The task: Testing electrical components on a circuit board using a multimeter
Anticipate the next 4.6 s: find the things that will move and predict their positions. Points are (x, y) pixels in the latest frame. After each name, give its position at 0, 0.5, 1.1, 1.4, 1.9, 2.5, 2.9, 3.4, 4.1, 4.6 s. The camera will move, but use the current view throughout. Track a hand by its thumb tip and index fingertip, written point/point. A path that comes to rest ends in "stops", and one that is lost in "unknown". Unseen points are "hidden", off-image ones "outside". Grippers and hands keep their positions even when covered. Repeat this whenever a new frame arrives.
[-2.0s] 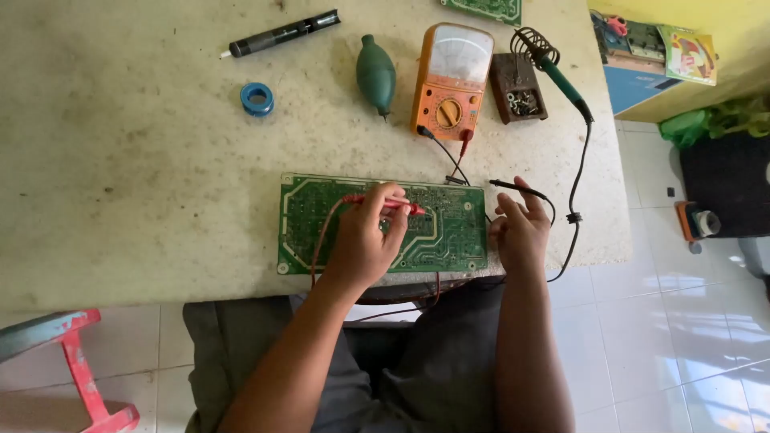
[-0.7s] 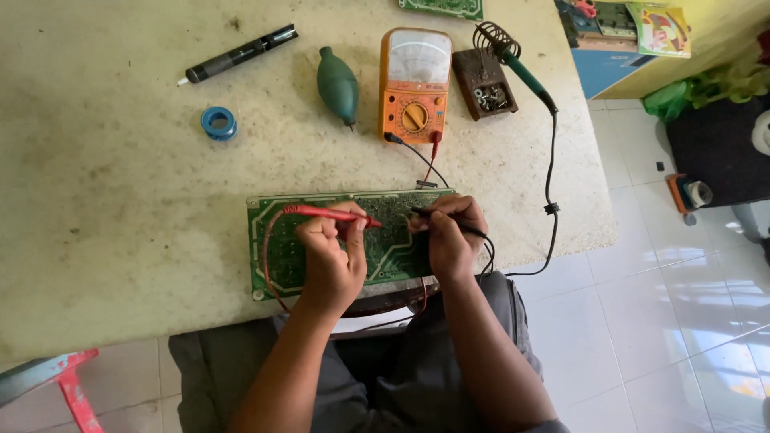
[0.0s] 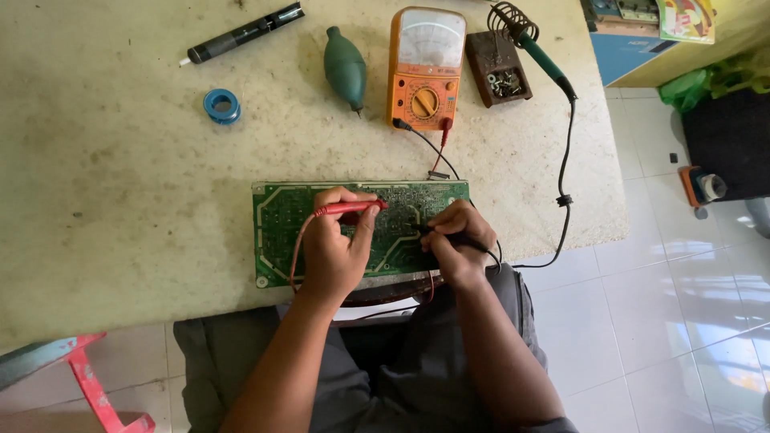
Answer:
red multimeter probe: (351, 207) (351, 209) (349, 214) (351, 213) (352, 212) (353, 210) (336, 212) stops
left hand: (375, 205)/(356, 199) (376, 205)/(356, 202) (374, 213)/(355, 208) (373, 215)/(359, 209) (373, 213)/(360, 208) (373, 212)/(361, 207) (358, 207)/(339, 203) (364, 199)/(351, 200) stops

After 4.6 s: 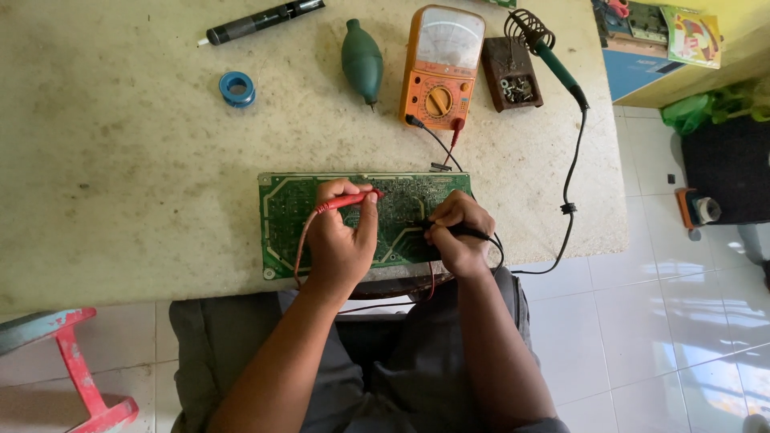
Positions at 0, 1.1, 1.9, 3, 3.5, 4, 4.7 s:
black multimeter probe: (456, 229) (456, 227) (461, 205) stops
right hand: (432, 225)/(443, 230) (433, 224)/(443, 228) (448, 198)/(453, 203) (448, 207)/(451, 205) stops

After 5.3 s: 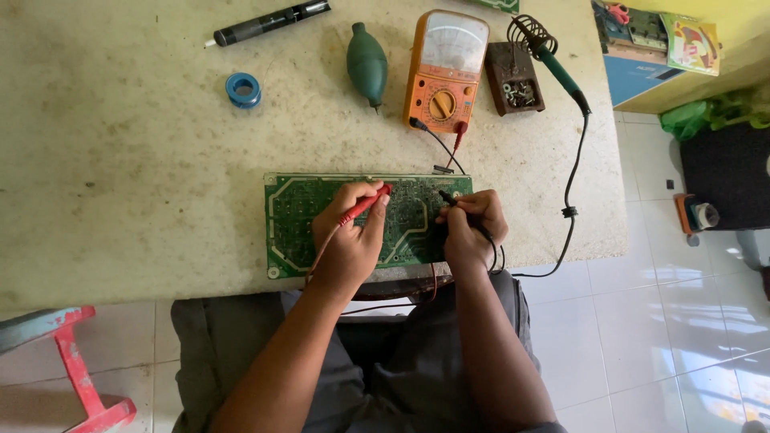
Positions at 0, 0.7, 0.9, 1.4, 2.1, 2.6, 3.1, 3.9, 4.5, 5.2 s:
red multimeter probe: (365, 204) (364, 202) (366, 202) (368, 201) (368, 201) (357, 200) (353, 204) (342, 214) (334, 209) (331, 202)
black multimeter probe: (463, 212) (466, 214) (460, 215) (458, 216) (460, 213) (461, 213) (461, 211) (462, 211) (462, 210) (416, 233)
left hand: (384, 196)/(376, 195) (384, 193)/(374, 192) (385, 193)/(375, 191) (386, 193)/(379, 191) (386, 191)/(382, 190) (377, 191)/(370, 191) (375, 196)/(369, 195) (367, 209)/(362, 209) (356, 209)/(351, 211) (353, 206)/(349, 205)
right hand: (454, 207)/(458, 209) (458, 210)/(460, 209) (454, 213)/(457, 211) (452, 214)/(451, 206) (453, 214)/(453, 211) (454, 214)/(452, 206) (452, 210)/(453, 211) (451, 207)/(457, 212) (452, 208)/(458, 213) (408, 232)/(418, 237)

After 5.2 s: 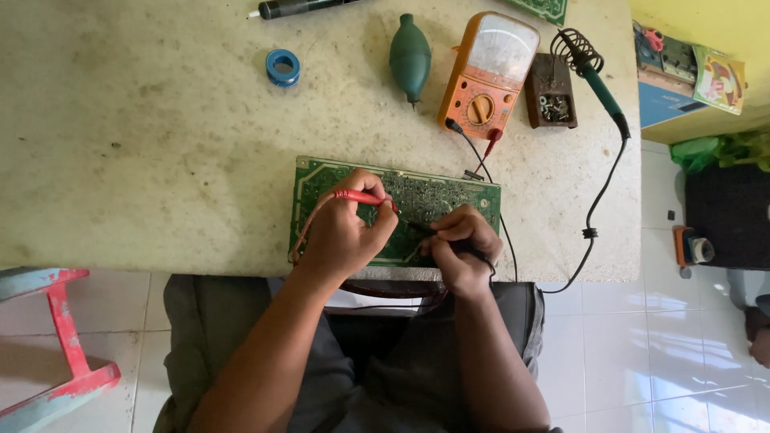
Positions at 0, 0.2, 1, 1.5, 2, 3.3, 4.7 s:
black multimeter probe: (442, 238) (442, 240) (442, 240) (441, 240) (440, 240) (441, 240) (438, 218)
right hand: (433, 237)/(444, 243) (430, 238)/(439, 244) (431, 239)/(438, 246) (430, 239)/(438, 245) (430, 239)/(438, 245) (430, 237)/(438, 244) (429, 220)/(436, 224)

